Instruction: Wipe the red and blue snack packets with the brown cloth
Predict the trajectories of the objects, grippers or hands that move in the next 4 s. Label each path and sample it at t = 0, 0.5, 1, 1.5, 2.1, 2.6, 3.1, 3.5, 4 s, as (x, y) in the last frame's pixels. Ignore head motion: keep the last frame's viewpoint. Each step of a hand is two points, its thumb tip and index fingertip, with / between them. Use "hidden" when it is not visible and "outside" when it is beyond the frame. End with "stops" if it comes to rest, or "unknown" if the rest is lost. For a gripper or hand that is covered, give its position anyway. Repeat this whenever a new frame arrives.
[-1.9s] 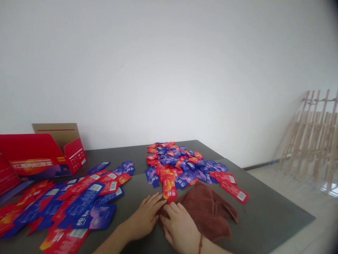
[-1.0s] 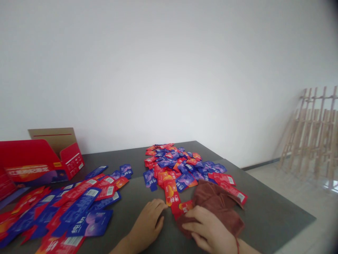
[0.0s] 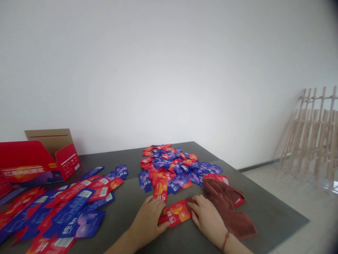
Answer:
brown cloth: (226, 207) (219, 205) (222, 203) (216, 206) (213, 208) (209, 208) (207, 207) (217, 201) (218, 201)
red snack packet: (177, 214) (174, 218) (175, 209) (168, 217) (169, 213) (169, 207) stops
left hand: (168, 224)/(168, 210) (168, 234)/(173, 216) (163, 220)/(173, 207) (158, 220)/(165, 204) (159, 218)/(162, 198) (160, 217)/(163, 218) (159, 224)/(159, 227) (159, 222)/(158, 226) (158, 222)/(156, 226)
right hand: (193, 210)/(187, 207) (183, 209)/(179, 209) (194, 196)/(186, 189) (178, 212)/(174, 212) (180, 221)/(173, 222) (171, 218)/(169, 222) (167, 218)/(165, 218) (177, 199)/(176, 203) (181, 198)/(178, 195)

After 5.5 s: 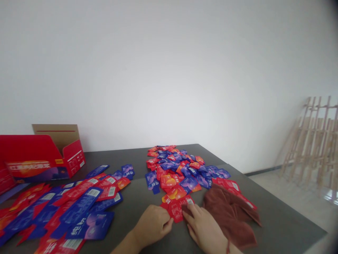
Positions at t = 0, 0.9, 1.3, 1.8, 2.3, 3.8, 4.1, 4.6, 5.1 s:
brown cloth: (228, 213) (238, 206) (238, 207) (236, 207) (238, 206) (227, 211) (217, 212) (215, 208) (224, 207)
red snack packet: (180, 209) (182, 207) (190, 210) (84, 187) (78, 192) stops
red snack packet: (175, 195) (175, 195) (175, 195) (175, 195) (177, 198) (176, 217) (180, 210) (173, 216) (178, 215)
left hand: (169, 219)/(166, 227) (175, 225)/(178, 208) (186, 221)/(192, 206) (85, 193)/(95, 183) (161, 210)/(166, 199) (167, 216)/(167, 201) (168, 225)/(168, 202) stops
right hand: (189, 223)/(181, 214) (193, 192)/(188, 190) (193, 197)/(187, 196) (191, 197)/(186, 197) (192, 196)/(186, 197) (181, 211)/(175, 203) (180, 233)/(169, 221) (174, 219)/(169, 213) (183, 209)/(178, 206)

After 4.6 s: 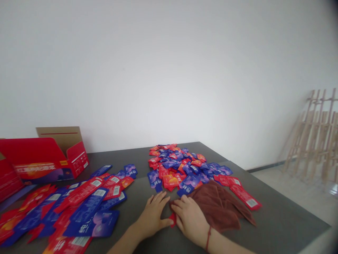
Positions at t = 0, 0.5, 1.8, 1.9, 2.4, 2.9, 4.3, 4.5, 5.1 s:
brown cloth: (218, 205) (227, 204) (220, 211) (222, 209) (218, 212) (215, 208) (221, 215) (223, 211) (223, 212)
red snack packet: (176, 214) (181, 212) (182, 205) (181, 206) (182, 205) (180, 205) (181, 207) (176, 215) (183, 208)
right hand: (177, 216)/(172, 211) (186, 206)/(181, 204) (179, 226)/(173, 221) (184, 219)/(177, 214) (180, 229)/(172, 222) (178, 219)/(173, 214) (178, 221)/(171, 219) (181, 213)/(174, 210) (186, 230)/(176, 225)

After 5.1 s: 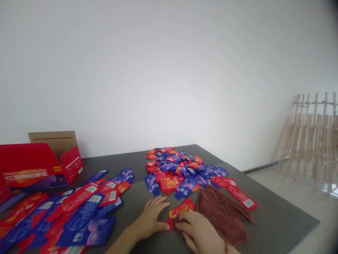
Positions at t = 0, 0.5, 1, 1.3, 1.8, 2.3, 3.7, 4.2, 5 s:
brown cloth: (220, 213) (228, 216) (237, 213) (218, 211) (233, 209) (235, 202) (212, 209) (217, 210) (221, 213)
red snack packet: (181, 211) (176, 219) (180, 217) (179, 211) (181, 214) (187, 217) (173, 222) (173, 223) (176, 221)
left hand: (171, 233)/(171, 206) (171, 233)/(171, 206) (172, 232)/(172, 206) (171, 232)/(171, 206) (177, 231)/(173, 210) (171, 215)/(178, 217) (165, 221)/(174, 207) (165, 220)/(174, 207) (162, 218)/(174, 207)
right hand: (184, 234)/(174, 230) (180, 215)/(177, 216) (195, 216)/(188, 203) (179, 231)/(169, 225) (200, 209)/(192, 201) (210, 190)/(202, 184) (178, 233)/(170, 228) (178, 220)/(174, 218) (185, 227)/(175, 219)

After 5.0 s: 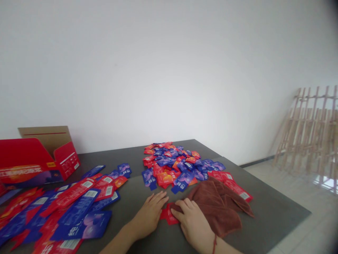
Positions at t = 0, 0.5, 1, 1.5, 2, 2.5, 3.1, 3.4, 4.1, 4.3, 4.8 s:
brown cloth: (215, 205) (221, 202) (223, 197) (208, 201) (211, 199) (227, 199) (228, 199) (228, 199) (228, 198) (227, 197) (229, 200)
red snack packet: (172, 214) (172, 209) (174, 206) (171, 203) (168, 210) (177, 206) (145, 185) (131, 184) (98, 184) stops
red and orange snack packet: (165, 179) (165, 179) (165, 179) (165, 179) (165, 179) (165, 179) (165, 179) (165, 179) (165, 180) (158, 194) (176, 215)
left hand: (158, 211)/(170, 201) (158, 211)/(170, 200) (159, 212)/(170, 201) (156, 216)/(170, 201) (156, 215)/(170, 201) (165, 214)/(170, 200) (143, 194)/(148, 179) unknown
right hand: (181, 219)/(171, 212) (185, 209)/(176, 206) (195, 209)/(182, 203) (175, 221)/(166, 219) (177, 208)/(169, 205) (196, 203)/(186, 198) (197, 204)/(187, 200) (196, 203)/(187, 200) (197, 203)/(187, 201) (197, 204)/(187, 201) (198, 202)/(188, 197)

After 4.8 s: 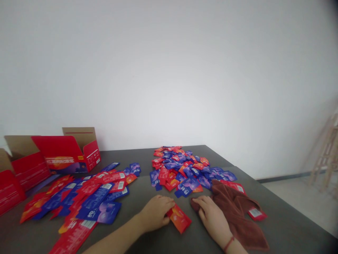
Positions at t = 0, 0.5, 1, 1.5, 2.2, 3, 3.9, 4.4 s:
brown cloth: (237, 213) (227, 213) (217, 209) (213, 209) (213, 208) (213, 207) (221, 206) (206, 207)
red and orange snack packet: (178, 217) (180, 211) (179, 207) (174, 212) (176, 207) (176, 207) (180, 209) (175, 205)
left hand: (170, 220)/(177, 207) (163, 224)/(174, 219) (160, 226)/(171, 222) (161, 223)/(172, 221) (159, 227)/(172, 224) (159, 225)/(171, 224) (160, 223)/(171, 221) (159, 219)/(167, 218)
right hand: (202, 209)/(193, 203) (191, 217)/(180, 209) (181, 221)/(174, 217) (176, 219)/(172, 214) (175, 223)/(170, 219) (179, 223)/(171, 218) (190, 221)/(180, 215) (170, 227)/(164, 225)

